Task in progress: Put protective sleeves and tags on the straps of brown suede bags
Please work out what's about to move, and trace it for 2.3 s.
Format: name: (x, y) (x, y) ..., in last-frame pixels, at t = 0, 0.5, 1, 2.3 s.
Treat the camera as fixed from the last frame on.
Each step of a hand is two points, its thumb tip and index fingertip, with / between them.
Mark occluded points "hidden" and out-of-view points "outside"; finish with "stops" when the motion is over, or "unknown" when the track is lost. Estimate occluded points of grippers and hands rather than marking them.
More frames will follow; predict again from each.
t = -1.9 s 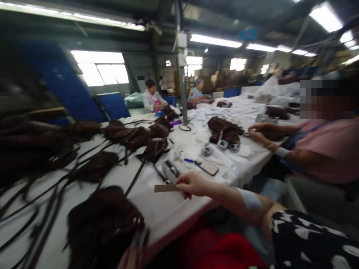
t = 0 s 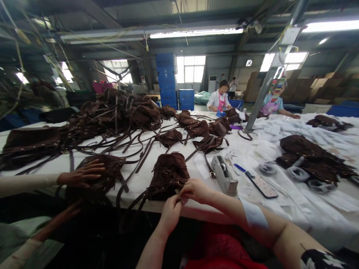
rolled clear strap sleeve: (182, 199) (177, 196) hidden (190, 194)
left hand: (184, 199)/(185, 203) (183, 198)/(173, 181) unknown
right hand: (182, 196)/(179, 198) (181, 197)/(180, 189) (187, 195)/(182, 196) (235, 183)/(236, 186)

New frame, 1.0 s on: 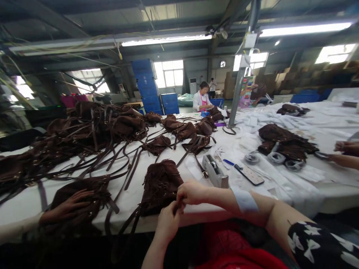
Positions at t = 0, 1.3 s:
right hand: (183, 202)/(178, 204) (226, 178)/(228, 181)

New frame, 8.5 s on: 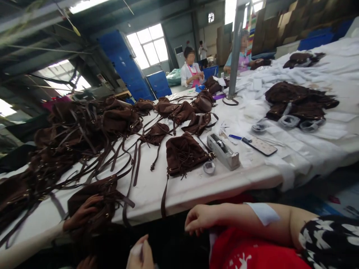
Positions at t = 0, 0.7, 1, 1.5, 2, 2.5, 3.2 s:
clear plastic sleeve: (139, 250) (169, 181) (175, 180) (174, 187) (178, 192) (179, 193) (183, 193)
blue-handled tool: (236, 137) (233, 133) (233, 134) (206, 152) (193, 176) stops
left hand: (144, 229)/(143, 227) (174, 178)/(174, 181) (181, 176)/(180, 175) (180, 184)/(178, 179) (181, 189)/(184, 180) (181, 190)/(184, 181) (179, 191)/(182, 179)
right hand: (186, 232)/(186, 234) (235, 135)/(235, 134) (236, 136)/(235, 137) (207, 148)/(209, 160) (186, 171)/(193, 183) stops

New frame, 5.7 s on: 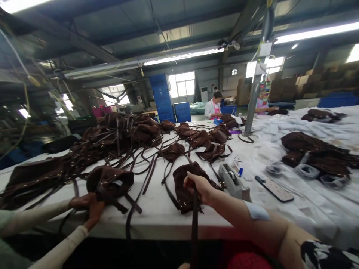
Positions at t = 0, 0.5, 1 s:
clear plastic sleeve: hidden (186, 262) (183, 252)
left hand: (154, 209)/(160, 214) (197, 255)/outside (191, 255)/(192, 257)
right hand: (183, 188)/(180, 205) (182, 214)/(182, 224) (205, 178)/(201, 197)

